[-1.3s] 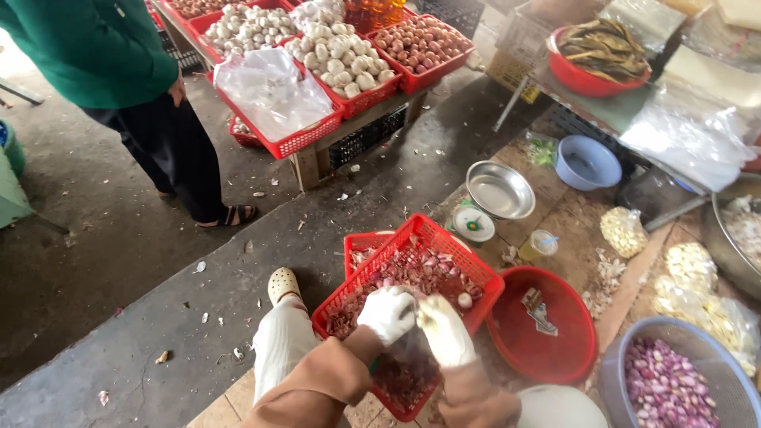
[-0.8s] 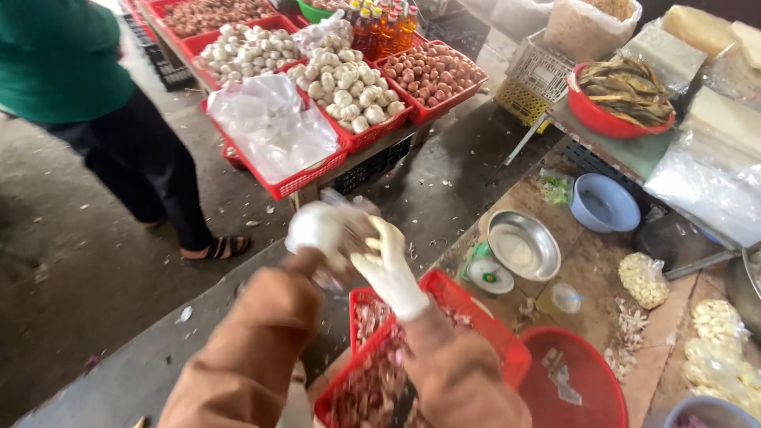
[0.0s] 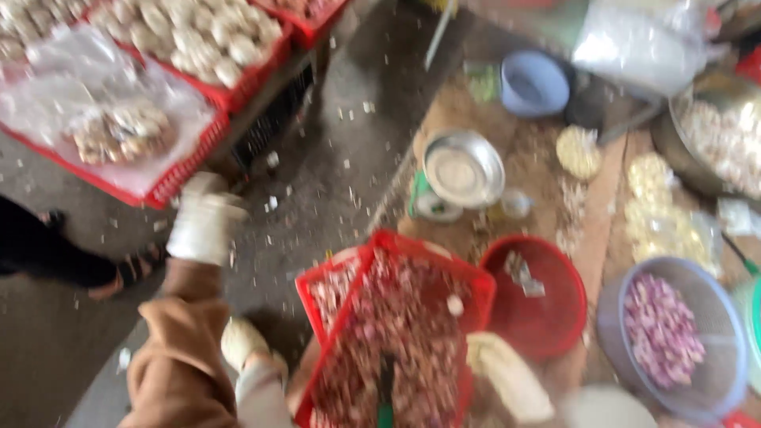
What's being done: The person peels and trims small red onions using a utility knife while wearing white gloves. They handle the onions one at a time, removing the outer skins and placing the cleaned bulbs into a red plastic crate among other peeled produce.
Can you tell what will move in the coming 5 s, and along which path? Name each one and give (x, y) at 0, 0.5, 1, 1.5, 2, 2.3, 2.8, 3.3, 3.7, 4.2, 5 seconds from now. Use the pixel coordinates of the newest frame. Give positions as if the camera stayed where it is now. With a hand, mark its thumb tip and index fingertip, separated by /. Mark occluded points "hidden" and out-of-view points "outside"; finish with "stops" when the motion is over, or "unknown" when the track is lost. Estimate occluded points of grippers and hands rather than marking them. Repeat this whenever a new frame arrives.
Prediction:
green-handled knife: (385, 395) (381, 412) outside outside outside outside outside outside outside outside outside
small red onion: hidden hidden hidden hidden (441, 391) (439, 382) (426, 383) (425, 391) (430, 388) (432, 391) (433, 399)
left hand: (229, 193)/(217, 171) (389, 413)/(388, 357) (394, 427)/(380, 373) outside/(428, 385) (411, 407)/(411, 410) outside/(429, 378) (433, 415)/(426, 399) (425, 422)/(420, 408) (421, 425)/(396, 370) outside/(412, 376) outside/(425, 389)
right hand: (482, 352)/(470, 340) (439, 330)/(433, 321) (422, 334)/(424, 327) (441, 401)/(438, 385) (444, 401)/(440, 352) (440, 379)/(438, 373) (431, 387)/(430, 377) (430, 380)/(423, 377) (434, 395)/(429, 379) (440, 400)/(425, 376) (433, 398)/(424, 384)

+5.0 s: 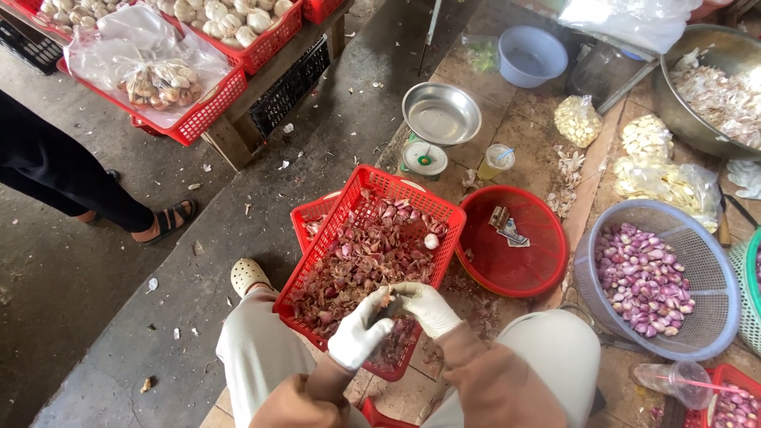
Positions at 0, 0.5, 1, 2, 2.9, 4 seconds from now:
green-handled knife: (383, 317) (363, 340) (365, 340) (360, 343) (374, 335) (359, 332)
left hand: (390, 321)/(383, 290) (370, 302)/(372, 307) (373, 309)/(379, 307) (372, 308)/(383, 276) (394, 317)/(386, 282) (363, 300)/(372, 279)
right hand: (390, 300)/(386, 291) (387, 303)/(379, 284) (392, 291)/(388, 277) (388, 300)/(388, 280) (401, 303)/(398, 264) (392, 297)/(381, 282)

